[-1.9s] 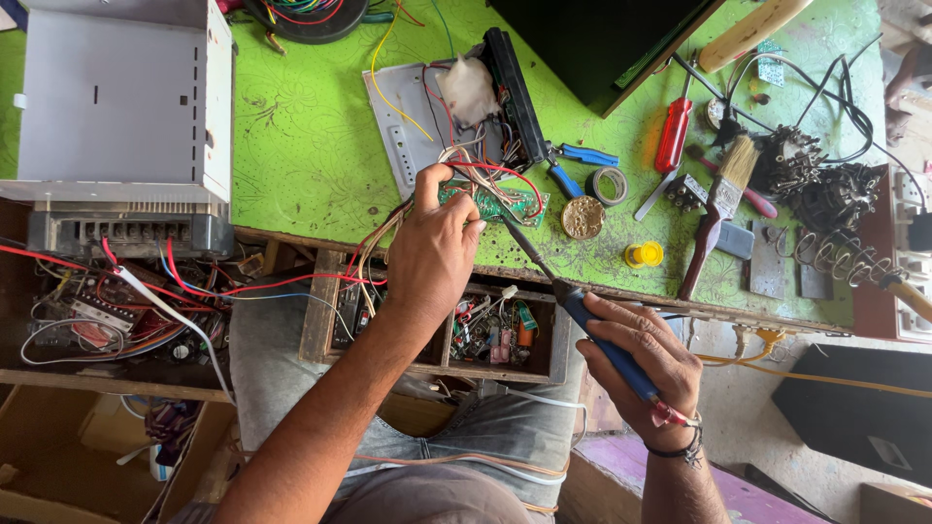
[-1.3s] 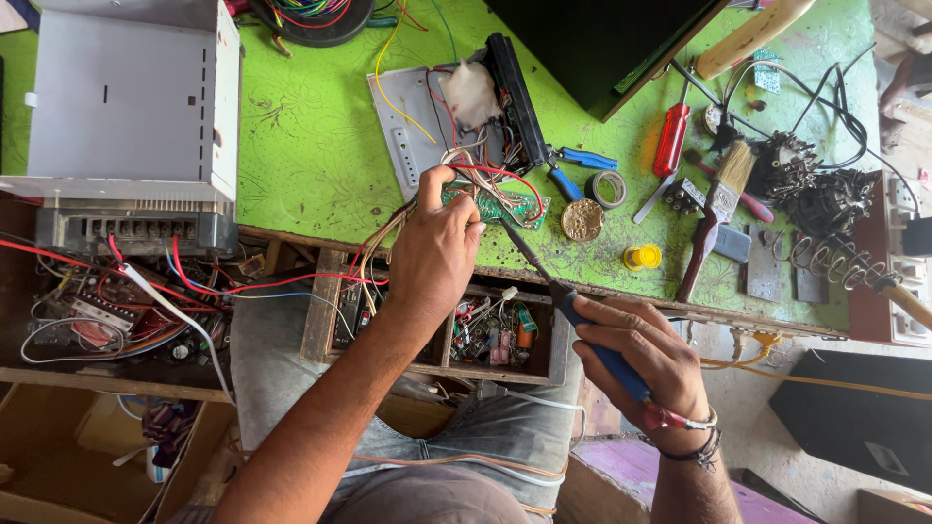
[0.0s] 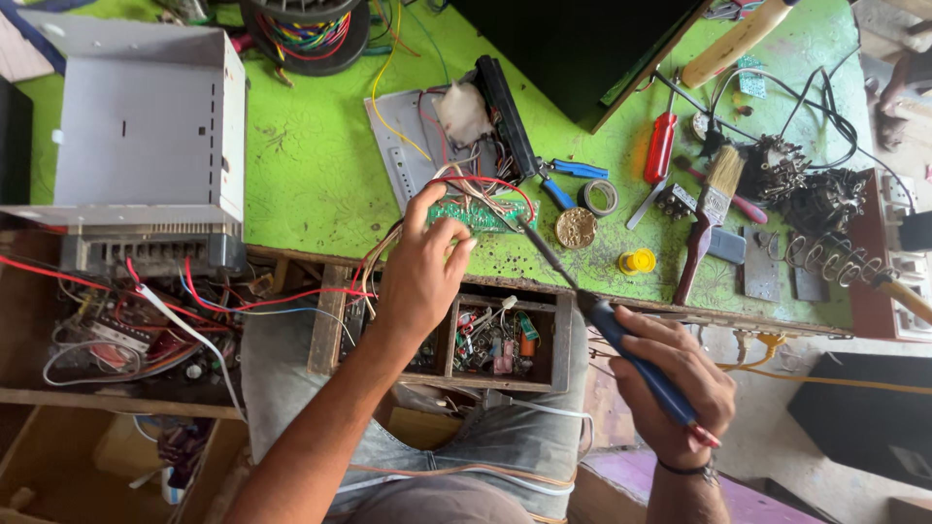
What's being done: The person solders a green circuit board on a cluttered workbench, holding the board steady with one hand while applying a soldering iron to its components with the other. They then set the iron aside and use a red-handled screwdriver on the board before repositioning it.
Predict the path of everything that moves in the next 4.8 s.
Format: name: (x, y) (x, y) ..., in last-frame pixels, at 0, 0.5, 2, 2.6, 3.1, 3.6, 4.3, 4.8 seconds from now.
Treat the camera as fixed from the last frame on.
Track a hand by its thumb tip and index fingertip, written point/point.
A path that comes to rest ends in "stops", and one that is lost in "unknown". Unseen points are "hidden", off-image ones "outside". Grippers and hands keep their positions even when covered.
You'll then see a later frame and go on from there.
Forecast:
blue-handled soldering iron: (606, 323) (683, 338) (662, 365) (641, 363) (629, 361) (580, 329) (579, 326) (584, 319)
left hand: (458, 256)/(446, 251) (151, 433)/(135, 428) (450, 212)/(436, 205) (464, 208)/(453, 202) (475, 223)/(464, 217) (477, 241)/(465, 236) stops
right hand: (604, 357)/(627, 335) (684, 362)/(706, 353) (666, 394)/(689, 382) (643, 394)/(666, 381) (631, 394)/(654, 378) (575, 358)/(593, 339) (575, 358)/(592, 339) (587, 350)/(595, 330)

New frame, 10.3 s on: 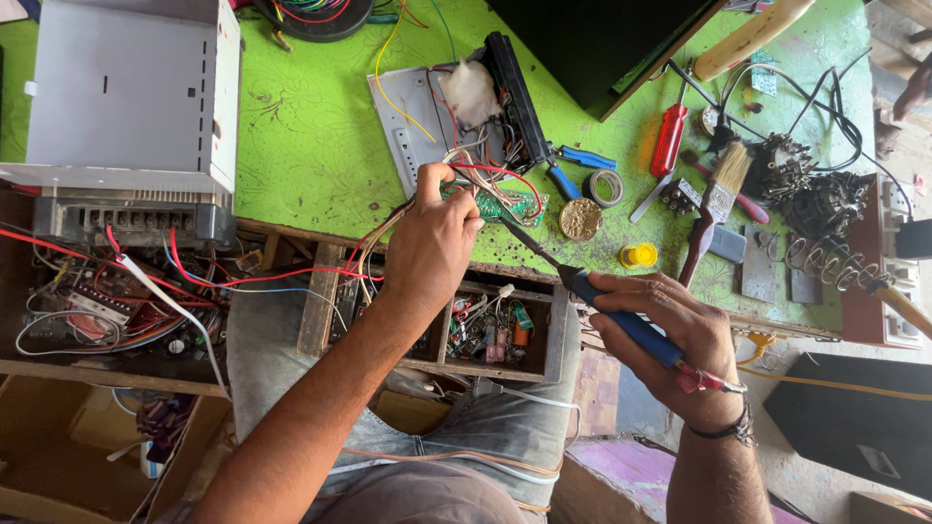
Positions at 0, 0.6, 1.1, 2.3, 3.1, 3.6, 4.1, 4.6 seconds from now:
blue-handled soldering iron: (585, 287) (587, 288) (586, 288) (578, 318) (578, 317) (573, 319) (577, 315) (577, 324)
left hand: (481, 220)/(467, 218) (485, 224)/(468, 220) (484, 224)/(466, 221) (482, 241)/(464, 236) (482, 240)/(465, 235) (481, 239)/(463, 234) (480, 242)/(463, 237) (473, 245)/(457, 240)
right hand: (598, 323)/(603, 301) (597, 324)/(607, 300) (596, 324)/(603, 302) (584, 351)/(599, 335) (581, 351)/(597, 333) (569, 352)/(587, 334) (579, 345)/(594, 329) (583, 352)/(596, 338)

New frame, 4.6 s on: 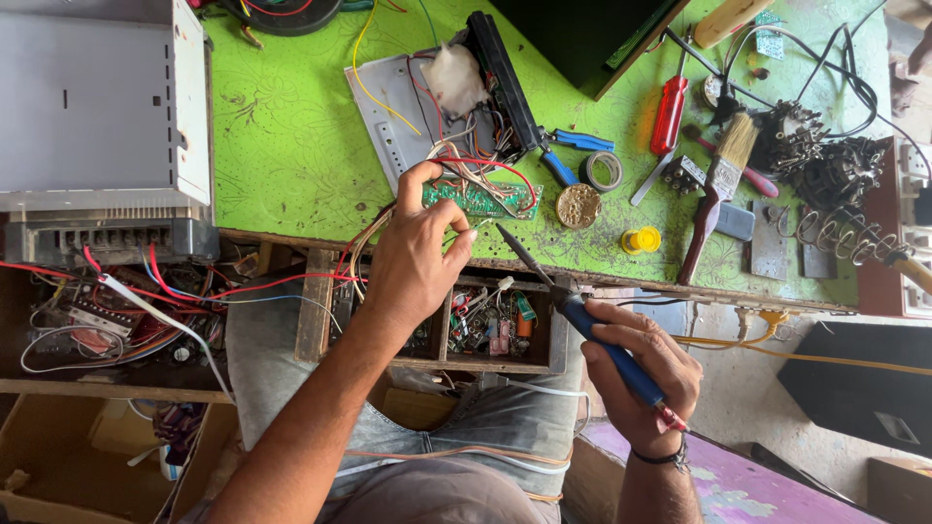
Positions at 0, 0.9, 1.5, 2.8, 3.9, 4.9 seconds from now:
blue-handled soldering iron: (578, 316) outside (873, 259) stops
red-handled screwdriver: (671, 103) (671, 103) (671, 103) (670, 83) (523, 336) (495, 293)
green circuit board: (479, 198) (472, 184) (472, 184) (472, 184) (463, 177) (483, 177)
left hand: (469, 236)/(452, 232) (358, 300)/(374, 272) outside/(407, 516) outside (423, 215)/(413, 151) (485, 210)/(493, 162)
right hand: (586, 342)/(600, 327) outside (832, 275)/(835, 267) (639, 79)/(673, 80) (529, 357)/(515, 346) (504, 312)/(487, 307)

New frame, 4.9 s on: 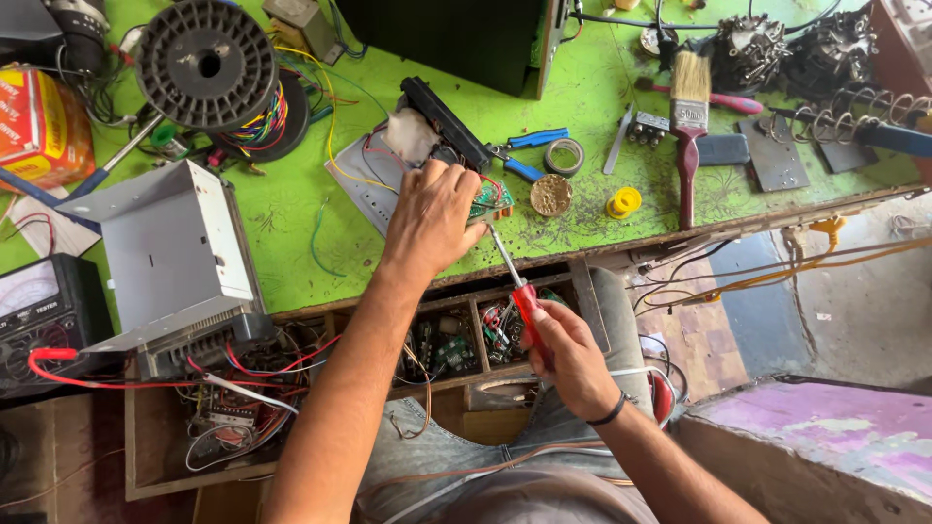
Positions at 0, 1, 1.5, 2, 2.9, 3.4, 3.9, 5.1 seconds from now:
red-handled screwdriver: (523, 298) (504, 308) (503, 316) (505, 316) (518, 269) (514, 262) (506, 284) (501, 295)
green circuit board: (475, 201) (450, 221) (450, 222) (453, 222) (442, 198) (440, 194) (443, 196) (444, 203)
left hand: (489, 228)/(477, 185) (458, 246)/(450, 197) (461, 249)/(451, 201) (463, 249)/(451, 202) (458, 218)/(436, 176) (453, 227)/(438, 168) (441, 231)/(438, 168) (433, 239)/(436, 181)
right hand: (540, 313)/(526, 314) (516, 320)/(501, 325) (517, 326)/(497, 329) (519, 325)/(502, 331) (516, 288)/(532, 252) (524, 262)/(524, 252) (513, 297)/(517, 278) (526, 288)/(515, 322)

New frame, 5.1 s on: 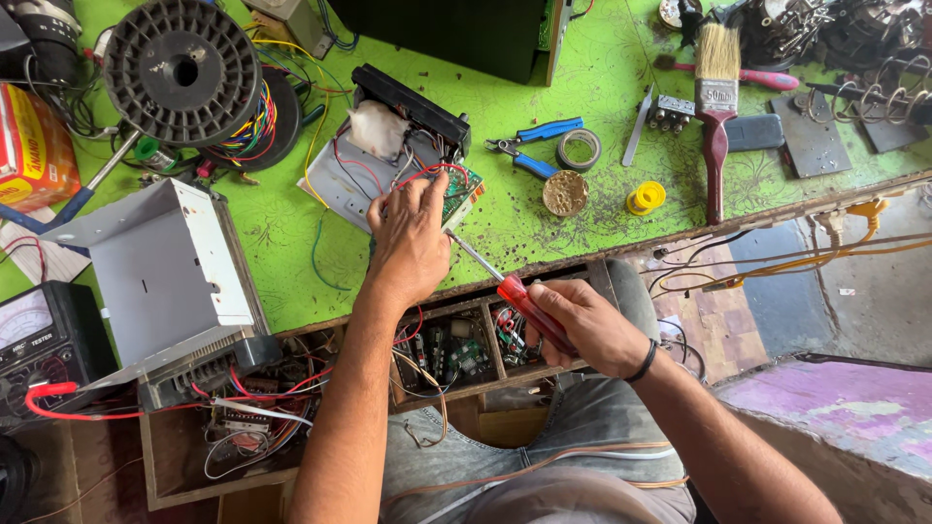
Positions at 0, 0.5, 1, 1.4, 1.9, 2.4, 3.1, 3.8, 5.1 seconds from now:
red-handled screwdriver: (514, 293) (518, 288) (513, 286) (513, 274) (513, 276) (515, 268) (531, 276) (534, 278) (516, 292)
green circuit board: (450, 196) (450, 194) (450, 195) (448, 190) (445, 190) (443, 187) (436, 209) (434, 195) (437, 201)
left hand: (440, 235)/(440, 173) (441, 236)/(441, 175) (441, 238)/(442, 174) (440, 229)/(439, 165) (439, 224)/(438, 160) (439, 222)/(438, 154) (422, 258)/(401, 225) (445, 228)/(405, 216) (437, 257)/(418, 236)
right hand: (540, 284)/(530, 319) (536, 285)/(536, 325) (513, 312)/(525, 278) (520, 302)/(522, 273) (535, 317)/(542, 289) (542, 298)/(539, 276) (560, 307)/(555, 283) (564, 311)/(561, 286) (542, 322)/(546, 288)

